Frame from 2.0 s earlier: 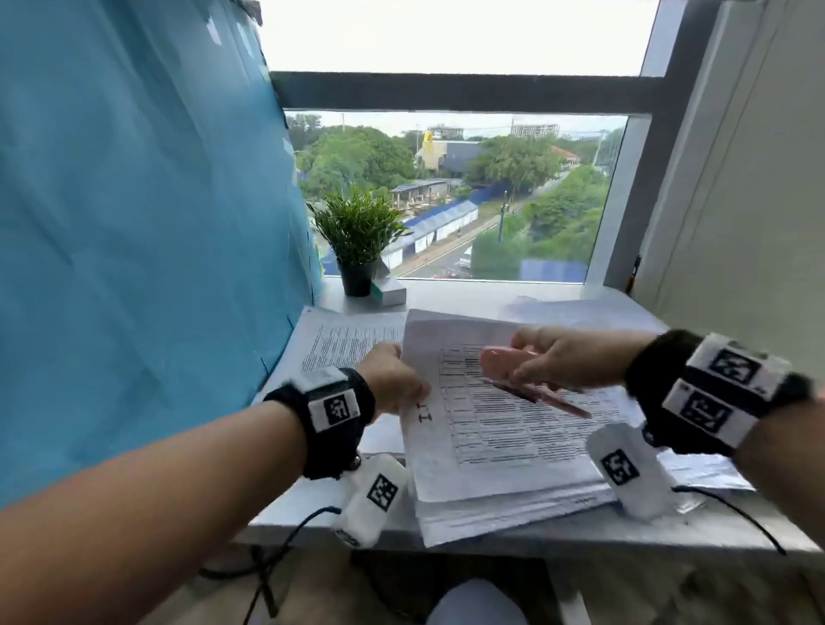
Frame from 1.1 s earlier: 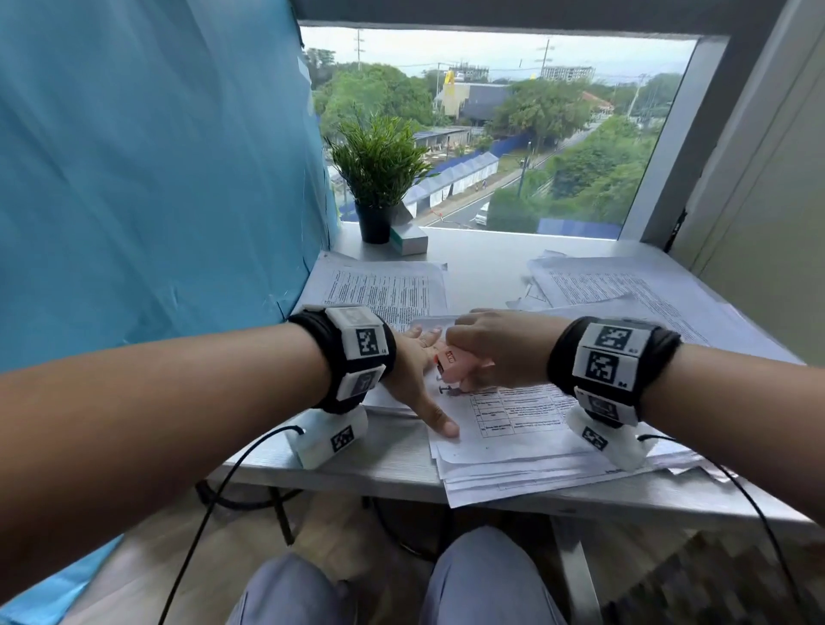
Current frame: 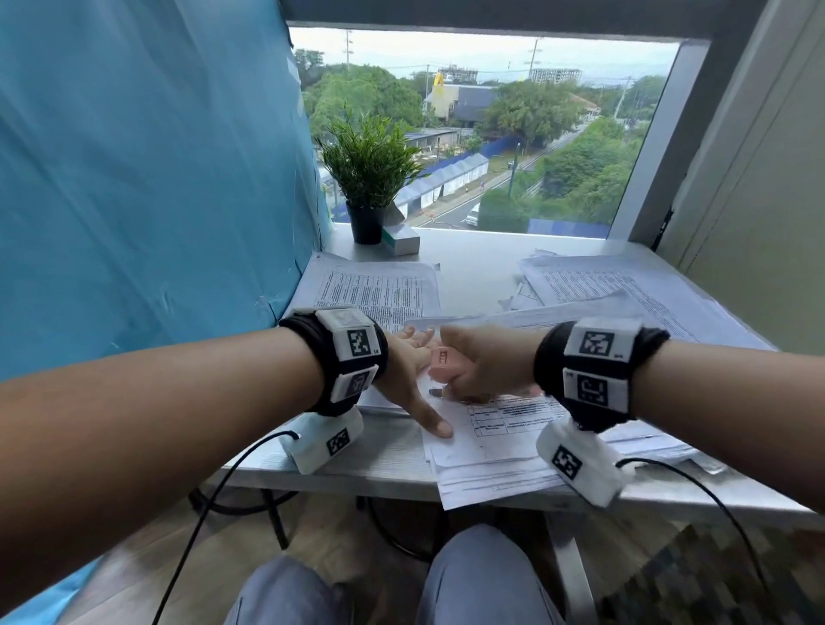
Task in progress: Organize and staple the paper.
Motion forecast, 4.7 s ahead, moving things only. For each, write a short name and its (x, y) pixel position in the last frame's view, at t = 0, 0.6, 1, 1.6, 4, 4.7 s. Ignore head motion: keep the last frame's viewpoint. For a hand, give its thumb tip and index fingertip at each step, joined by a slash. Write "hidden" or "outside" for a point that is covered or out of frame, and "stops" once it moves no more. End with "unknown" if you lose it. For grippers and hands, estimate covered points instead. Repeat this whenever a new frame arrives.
pink stapler: (470, 374) (509, 357) (528, 356) hidden (556, 357) (556, 357)
left hand: (452, 434)/(448, 347) (446, 431)/(438, 331) (446, 431)/(438, 331) (446, 433)/(439, 333) (370, 423)/(375, 389) (468, 432)/(440, 374)
right hand: (444, 389)/(444, 356) (473, 375)/(479, 351) (494, 379)/(510, 352) (471, 392)/(463, 384) outside (625, 470)/(635, 487)

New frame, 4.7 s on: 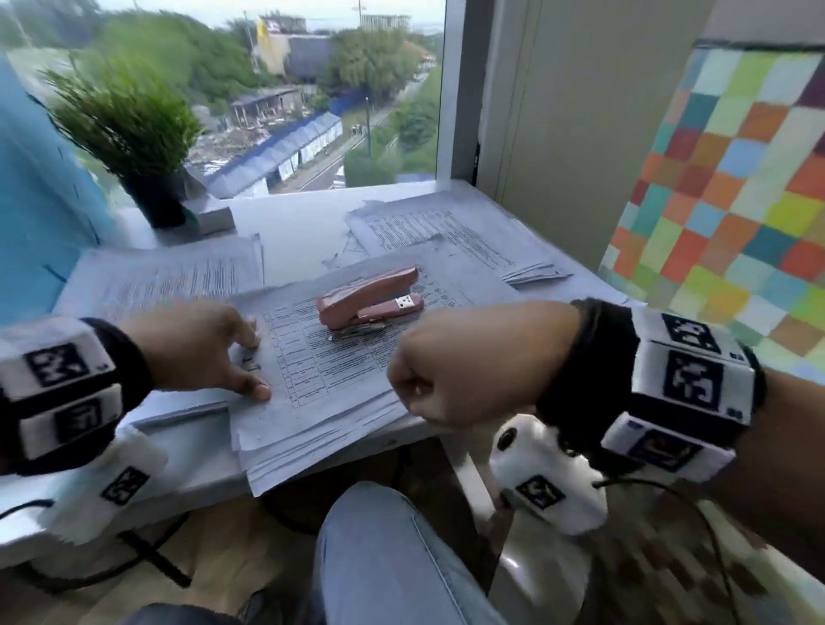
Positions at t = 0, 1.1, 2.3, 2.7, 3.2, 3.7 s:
pink stapler: (369, 304) (255, 314) (288, 304) (327, 299) (354, 312) hidden
left hand: (281, 404)/(262, 351) (266, 389)/(243, 302) (260, 389)/(238, 300) stops
right hand: (420, 392)/(428, 405) (253, 334)/(249, 306) (232, 330)/(254, 318) (268, 340)/(303, 303) (312, 338)/(331, 302) (277, 370)/(270, 353)

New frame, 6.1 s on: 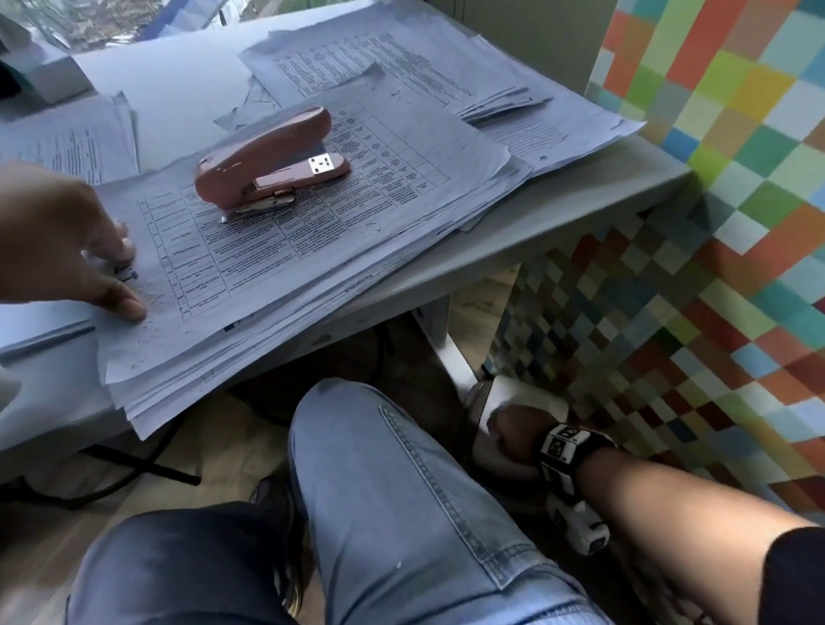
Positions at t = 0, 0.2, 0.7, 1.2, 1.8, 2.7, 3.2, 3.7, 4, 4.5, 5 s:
pink stapler: (268, 164) (268, 164) (228, 177) (222, 185) (198, 160) hidden hidden hidden hidden (271, 101) hidden
paper set with printed table marked I.T: (297, 225) (297, 225) (297, 225) (267, 255) (266, 235) outside outside outside outside outside (123, 210)
white trash bin swing lid: (518, 419) (507, 471) (507, 471) hidden hidden hidden hidden hidden hidden hidden hidden
left hand: (116, 346)/(109, 301) (167, 322)/(118, 289) (166, 312)/(136, 256) (149, 217)/(122, 240) (123, 230)/(146, 222) unknown
right hand: (499, 439)/(502, 439) (484, 410)/(487, 420) (203, 185)/(214, 158) (248, 194)/(215, 156) (269, 218)/(246, 164) outside outside outside outside (302, 141)/(320, 115) outside

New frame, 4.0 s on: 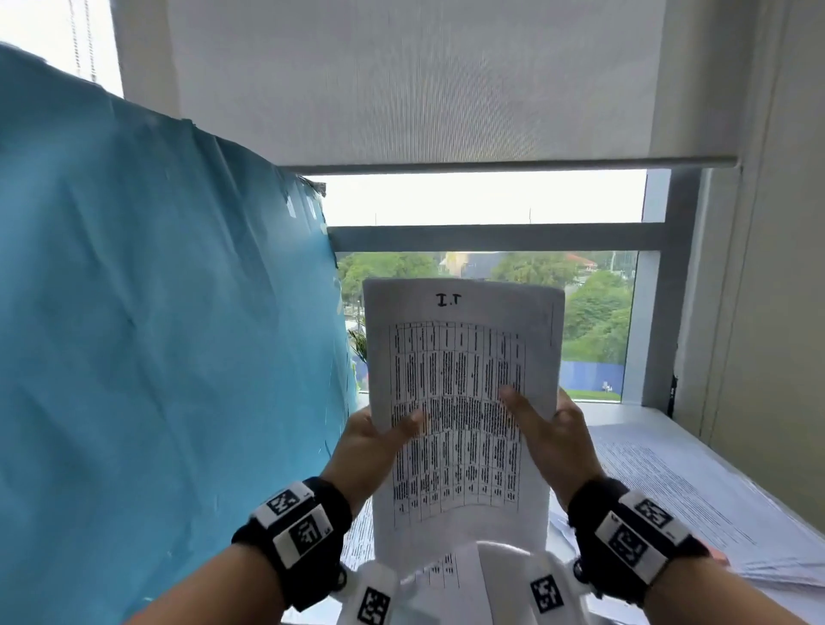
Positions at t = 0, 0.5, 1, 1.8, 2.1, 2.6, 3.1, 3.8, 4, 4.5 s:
pink stapler: (715, 555) (628, 553) (636, 396) (533, 414) (593, 374) (568, 597) (567, 623) outside stops
paper set with printed table marked I.T: (460, 415) (442, 473) (509, 576) outside (459, 502) (403, 530) (421, 521) (408, 513) stops
fanned set of printed sheets: (683, 490) (683, 490) (683, 490) (683, 490) (683, 490) (683, 490) (683, 490) (644, 487) (644, 485) (607, 463)
left hand: (420, 410)/(423, 412) (389, 436)/(395, 442) (444, 531)/(454, 547) (510, 573)/(505, 597) (411, 457)/(412, 468) (375, 488)/(340, 449) outside/(442, 530) (527, 595)/(515, 547) (558, 591)/(517, 551) (571, 472)/(549, 498)
right hand: (505, 387)/(507, 378) (600, 543)/(615, 525) (630, 342)/(624, 361) (520, 327)/(507, 372) (573, 341)/(598, 343) (523, 585)/(536, 577) (537, 605)/(554, 589) (644, 572)/(645, 542) (649, 516)/(664, 532) (596, 391)/(597, 408)

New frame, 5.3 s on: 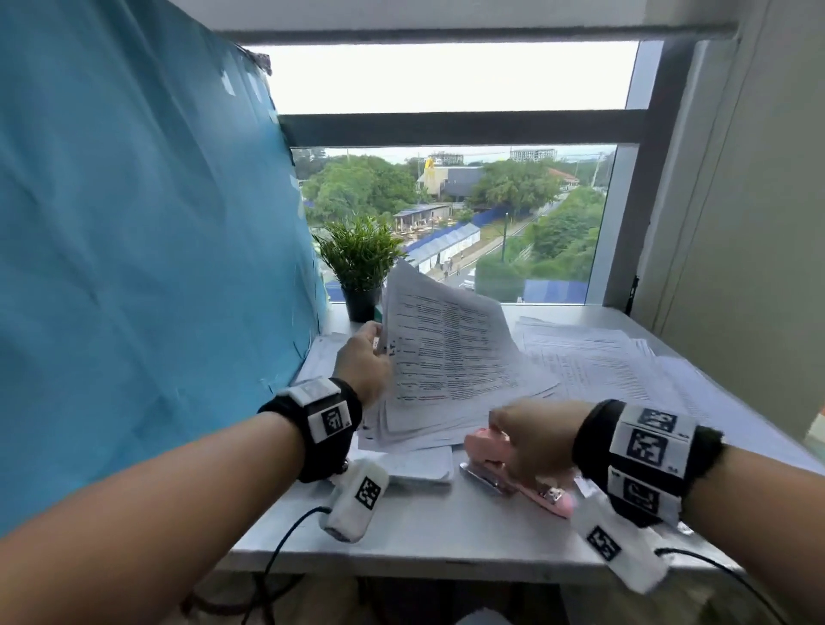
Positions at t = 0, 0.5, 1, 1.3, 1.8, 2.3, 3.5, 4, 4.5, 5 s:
pink stapler: (513, 469) (522, 314) (501, 402) (454, 422) (434, 424) (446, 422) (451, 426) (461, 423) (465, 419) (464, 410)
fanned set of printed sheets: (451, 361) (502, 290) (499, 457) (505, 468) stops
left hand: (409, 354)/(407, 341) (390, 321)/(390, 286) (406, 402)/(401, 380) (413, 480)/(418, 398) (418, 482)/(416, 420) (418, 487)/(413, 406) (418, 487)/(416, 406) (420, 480)/(413, 405) (420, 481)/(414, 405) (419, 480)/(416, 399)
right hand: (510, 474)/(501, 446) (522, 348)/(497, 320) (510, 409)/(486, 395) (445, 434)/(442, 410) (424, 451)/(418, 424) (438, 446)/(423, 417) (416, 448)/(419, 432) (418, 449)/(421, 428) (424, 438)/(425, 427) (430, 432)/(432, 422)

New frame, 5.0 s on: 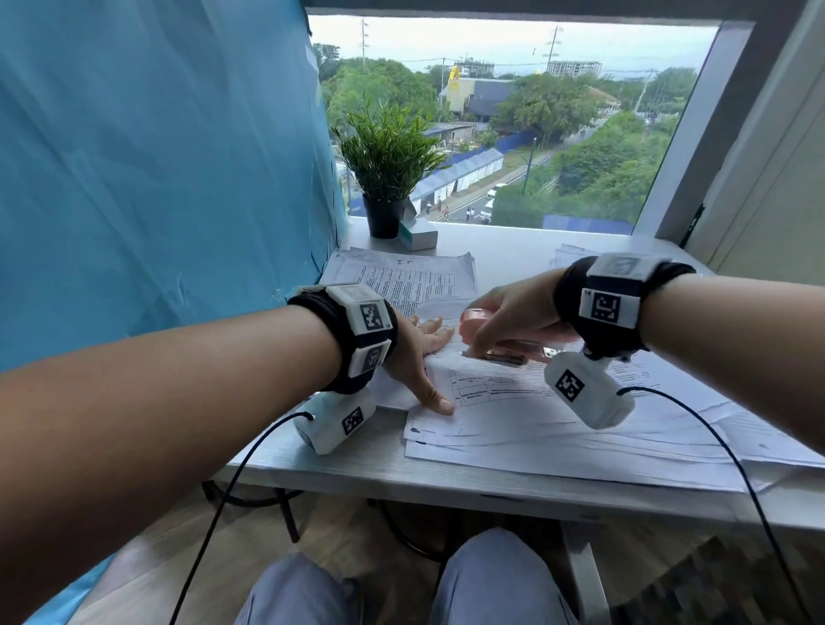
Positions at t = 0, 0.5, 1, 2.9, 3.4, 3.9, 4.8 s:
pink stapler: (503, 338) (539, 335) (526, 338) (526, 338) (526, 338) (526, 338) (514, 352)
right hand: (467, 358)/(469, 348) (484, 354)/(504, 336) (468, 379)/(457, 354) unknown

